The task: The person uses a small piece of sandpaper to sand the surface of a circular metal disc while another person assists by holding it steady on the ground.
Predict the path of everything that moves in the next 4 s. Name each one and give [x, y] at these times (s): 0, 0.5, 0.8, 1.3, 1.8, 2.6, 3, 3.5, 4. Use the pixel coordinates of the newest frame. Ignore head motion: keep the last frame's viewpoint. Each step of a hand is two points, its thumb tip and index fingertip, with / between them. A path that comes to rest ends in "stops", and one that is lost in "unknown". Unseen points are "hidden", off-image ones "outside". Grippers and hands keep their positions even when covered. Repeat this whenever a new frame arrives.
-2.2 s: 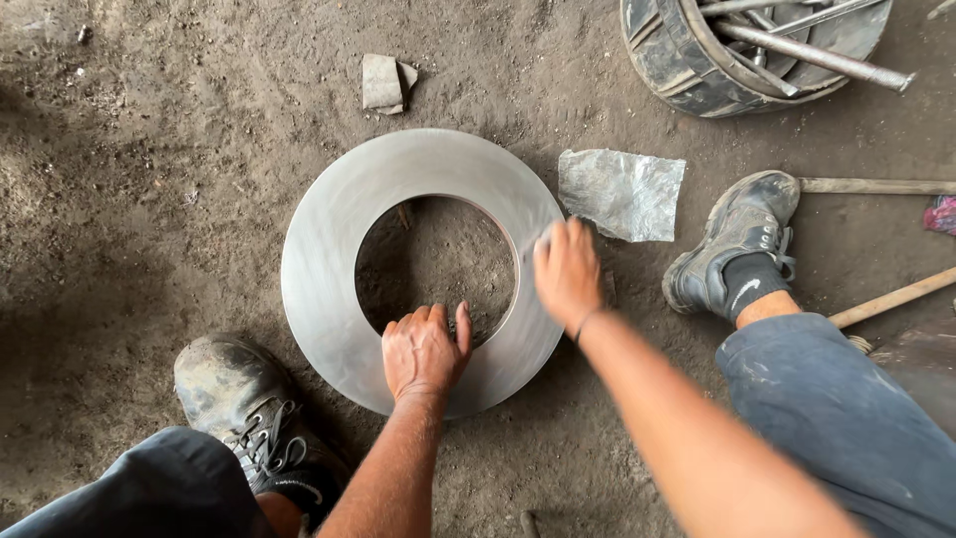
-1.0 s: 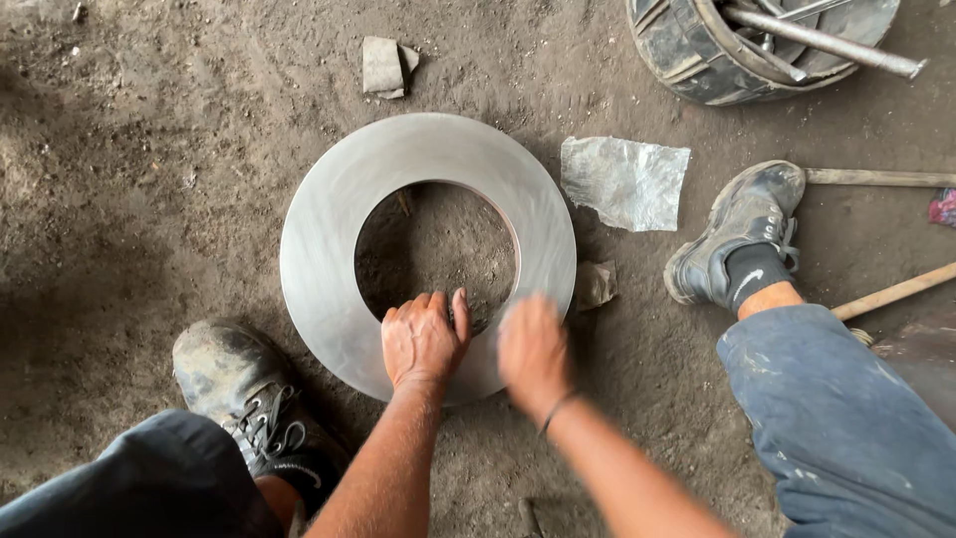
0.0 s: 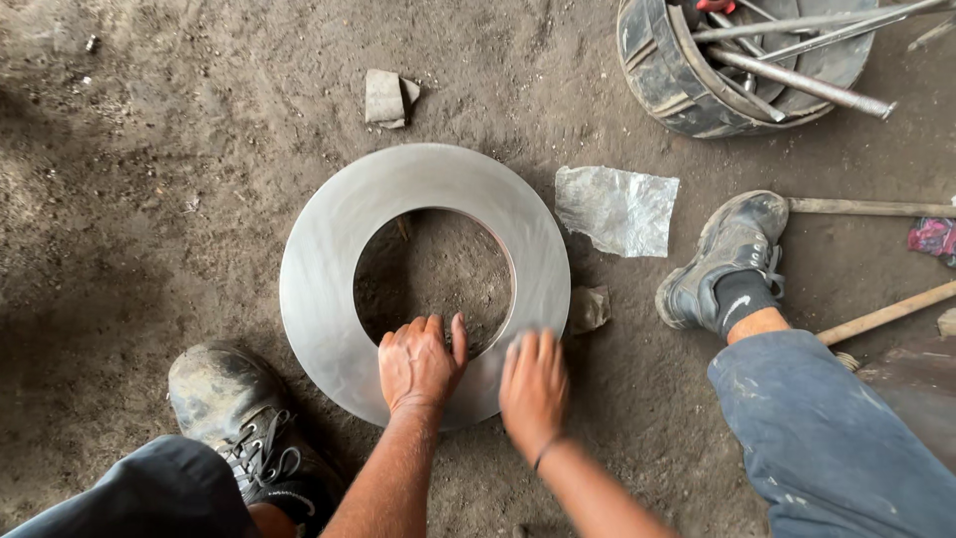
small gray piece of sandpaper: [529, 344] [558, 251] [522, 349] [538, 309] [558, 237] [549, 309] [555, 278] [478, 366] [524, 361]
left hand: [457, 317]/[437, 340] [456, 318]/[435, 342] [455, 316]/[437, 337] [455, 320]/[434, 341] [456, 326]/[436, 347] [455, 325]/[437, 345] [456, 328]/[438, 347] [448, 317]/[436, 338] [297, 270]/[291, 287]
right hand: [514, 344]/[523, 344] [545, 255]/[553, 255] [511, 351]/[521, 350] [524, 312]/[532, 307] [549, 239]/[560, 234] [536, 311]/[546, 308] [545, 278]/[555, 277] [469, 383]/[477, 372] [516, 340]/[532, 335]

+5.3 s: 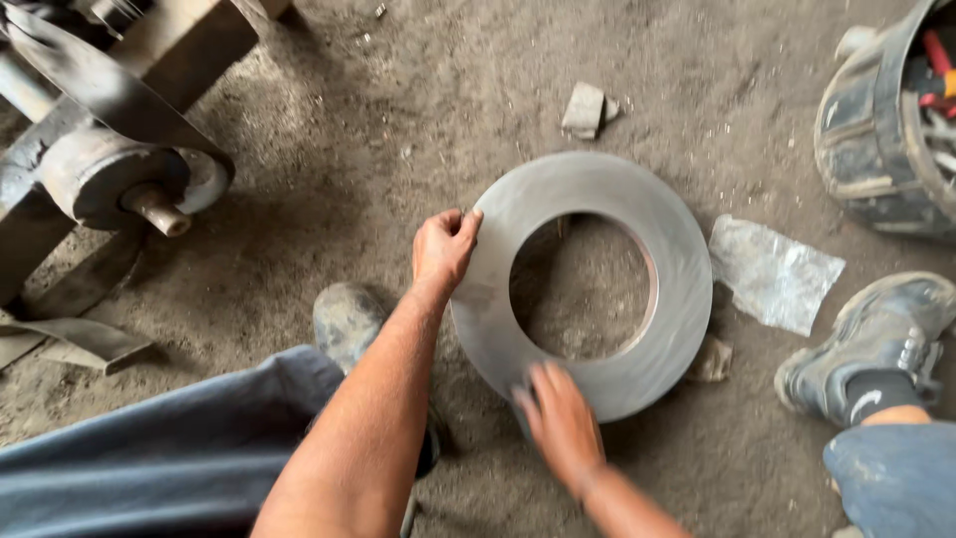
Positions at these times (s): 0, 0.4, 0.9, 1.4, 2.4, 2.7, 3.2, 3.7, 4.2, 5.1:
small gray piece of sandpaper: [530, 393] [484, 259] [486, 315] [491, 367] [496, 313] [512, 342] [529, 392] [501, 376] [485, 343] [606, 420]
left hand: [477, 213]/[465, 233] [494, 219]/[471, 230] [496, 216]/[461, 213] stops
right hand: [516, 390]/[531, 369] [476, 272]/[491, 260] [471, 320]/[488, 307] [473, 372]/[492, 367] [477, 316]/[494, 315] [495, 346]/[509, 342] [510, 396]/[521, 389] [489, 382]/[498, 376] [475, 354]/[484, 348] [589, 410]/[597, 402]

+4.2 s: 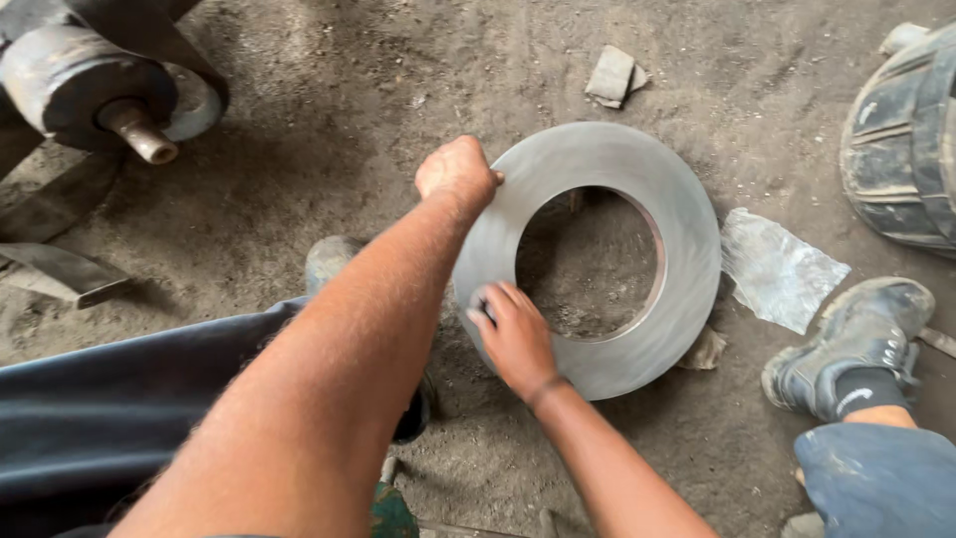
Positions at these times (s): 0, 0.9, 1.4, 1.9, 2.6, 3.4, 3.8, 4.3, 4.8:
small gray piece of sandpaper: [484, 305] [599, 391] [591, 371] [497, 329] [549, 339] [502, 343] [524, 169] [517, 161] [497, 116]
left hand: [502, 180]/[472, 169] [502, 179]/[470, 165] [505, 180]/[470, 169] [508, 178]/[472, 168] [506, 180]/[468, 167] [492, 173]/[457, 163] [460, 129]/[451, 157] [458, 136]/[454, 158] [468, 145]/[464, 169]
right hand: [472, 315]/[482, 310] [582, 380]/[591, 373] [577, 361]/[588, 355] [490, 340]/[496, 337] [538, 345]/[546, 337] [487, 350]/[498, 334] [514, 173]/[521, 168] [507, 170]/[512, 158] [491, 120]/[501, 117]

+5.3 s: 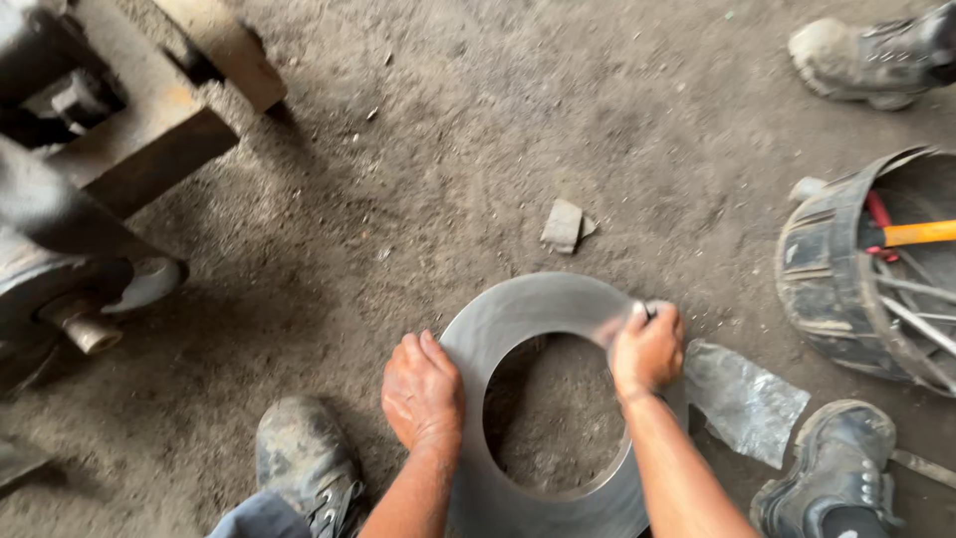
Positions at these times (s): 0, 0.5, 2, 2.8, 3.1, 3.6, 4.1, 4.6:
small gray piece of sandpaper: [645, 312] [574, 319] [529, 354] [507, 339] [657, 357] [600, 329] [684, 429] [483, 304]
left hand: [428, 334]/[424, 351] [426, 338]/[424, 356] [449, 343]/[423, 364] [440, 342]/[428, 363] stops
right hand: [631, 302]/[643, 303] [572, 306]/[584, 304] [513, 361]/[519, 354] [497, 369]/[494, 338] [629, 368]/[643, 342] [573, 351]/[585, 316] [646, 438]/[686, 416] [464, 345]/[476, 316]

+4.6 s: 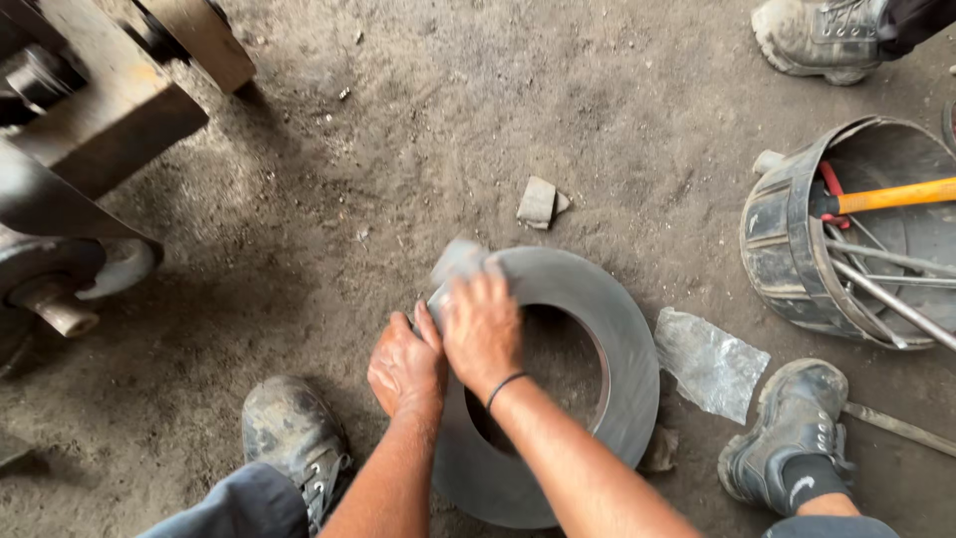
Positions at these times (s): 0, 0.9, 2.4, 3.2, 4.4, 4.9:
small gray piece of sandpaper: [463, 265] [560, 253] [487, 255] [655, 416] [602, 465] [586, 447]
right hand: [446, 304]/[456, 277] [554, 283]/[550, 248] [479, 282]/[477, 255] [637, 431]/[655, 396] [547, 489]/[604, 449] [536, 491]/[588, 442]

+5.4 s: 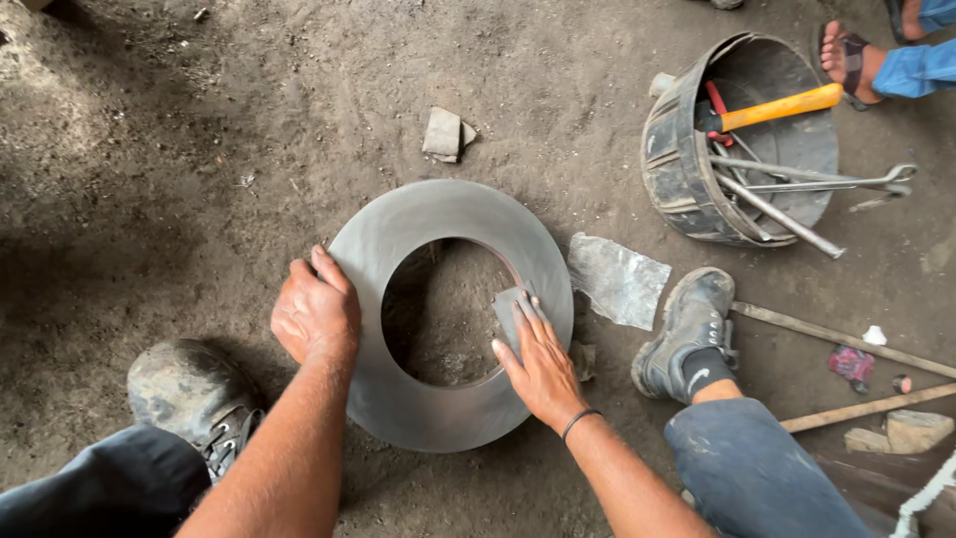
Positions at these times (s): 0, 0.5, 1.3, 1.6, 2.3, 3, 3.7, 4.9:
small gray piece of sandpaper: [515, 312] [552, 277] [540, 245] [535, 336] [548, 313] [546, 291] [539, 262] [525, 355]
left hand: [321, 251]/[317, 276] [317, 249]/[313, 276] [319, 251]/[315, 276] [319, 250]/[315, 276] [323, 251]/[318, 278] [335, 246]/[316, 277] [406, 265]/[373, 211] [404, 273]/[404, 219]
right hand: [496, 346]/[518, 302] [509, 303]/[548, 265] [502, 282]/[534, 240] [505, 383]/[537, 333] [513, 351]/[541, 302] [511, 334]/[539, 283] [504, 310]/[529, 256] [488, 399]/[526, 343]

